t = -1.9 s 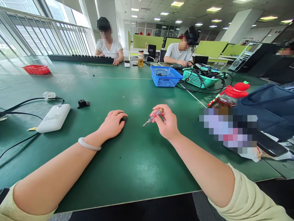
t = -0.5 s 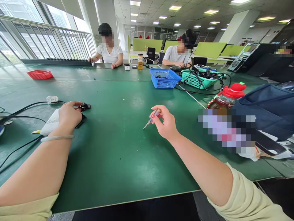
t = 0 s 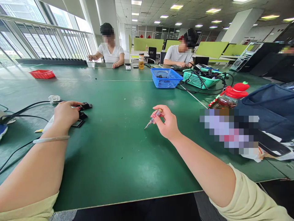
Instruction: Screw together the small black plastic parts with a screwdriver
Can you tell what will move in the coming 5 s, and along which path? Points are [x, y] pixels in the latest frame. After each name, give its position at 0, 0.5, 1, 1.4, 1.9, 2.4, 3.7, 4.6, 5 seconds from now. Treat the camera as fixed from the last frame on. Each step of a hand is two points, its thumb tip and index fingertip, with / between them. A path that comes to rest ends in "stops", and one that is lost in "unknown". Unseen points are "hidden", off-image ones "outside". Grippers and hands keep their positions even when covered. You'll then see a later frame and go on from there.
small black plastic assembly: [80, 119] [80, 119] [81, 119] [80, 119] [80, 119] [82, 119] [82, 116] [85, 113] [85, 115]
left hand: [79, 106]/[80, 105] [78, 110]/[80, 110] [77, 115]/[83, 108] [78, 114]/[83, 110] [79, 106]/[78, 107] [83, 106]/[76, 113] [88, 117]/[77, 117] [91, 112]/[82, 109] [92, 113]/[82, 110]

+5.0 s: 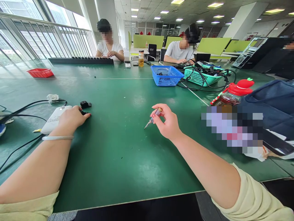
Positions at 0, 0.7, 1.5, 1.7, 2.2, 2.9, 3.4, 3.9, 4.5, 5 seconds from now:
small black plastic assembly: [84, 114] [136, 131] [135, 128] stops
left hand: [91, 112]/[80, 109] [136, 130]/[141, 127] [170, 139]/[170, 119] [174, 143]/[174, 136] [168, 141]/[170, 134] [168, 142]/[169, 141] [170, 145]/[169, 142] [169, 142]/[170, 134] [166, 141]/[167, 138] [169, 150]/[166, 153]
right hand: [153, 115]/[152, 110] [151, 115]/[150, 109] [147, 116]/[146, 111] [153, 111]/[153, 108] stops

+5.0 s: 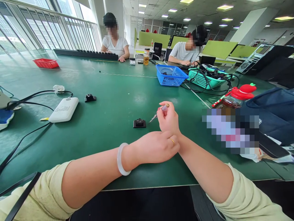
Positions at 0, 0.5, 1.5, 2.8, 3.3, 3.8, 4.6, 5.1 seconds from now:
small clear-handled screwdriver: [158, 113] [156, 120] [144, 141] [155, 139] [168, 133] [168, 116] [156, 115] [155, 117]
left hand: [171, 144]/[168, 147] [176, 176]/[171, 168] [177, 178]/[187, 178] unknown
right hand: [158, 109]/[159, 106] [153, 120]/[149, 121] [143, 146]/[127, 154] [148, 171]/[127, 136] [150, 138]/[139, 129] [181, 106]/[165, 119] [153, 112]/[152, 118] [153, 116]/[154, 120]

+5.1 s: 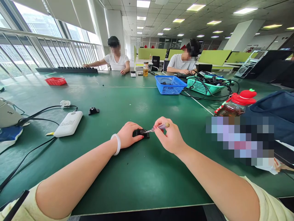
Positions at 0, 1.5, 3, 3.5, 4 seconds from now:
small clear-handled screwdriver: [158, 128] [157, 134] [159, 140] [161, 135] [161, 133]
right hand: [155, 127]/[156, 131] [154, 132]/[156, 136] [148, 135]/[155, 144] [153, 127]/[157, 140] [156, 125]/[160, 138]

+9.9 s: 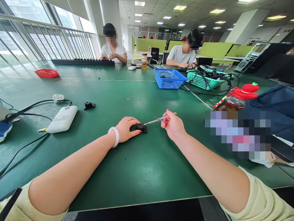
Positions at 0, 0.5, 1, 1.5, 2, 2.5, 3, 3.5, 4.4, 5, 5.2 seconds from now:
small clear-handled screwdriver: [160, 119] [159, 120] [159, 120] [159, 118] [153, 123] [154, 123] [155, 123] [153, 125] [154, 123] [155, 126] [156, 127]
left hand: [141, 131]/[141, 125] [141, 131]/[141, 125] [141, 131]/[141, 125] [140, 128]/[142, 119] [144, 125]/[143, 124] [144, 123]/[143, 125] [144, 122]/[145, 123] [142, 121]/[142, 125] stops
right hand: [164, 107]/[166, 116] [164, 108]/[167, 116] [164, 108]/[164, 117] [163, 106]/[165, 116] [155, 113]/[160, 124] [154, 113]/[159, 125] [157, 112]/[157, 122] [153, 116]/[158, 127] [158, 112]/[157, 124] [156, 117]/[157, 128] [155, 120]/[156, 130]

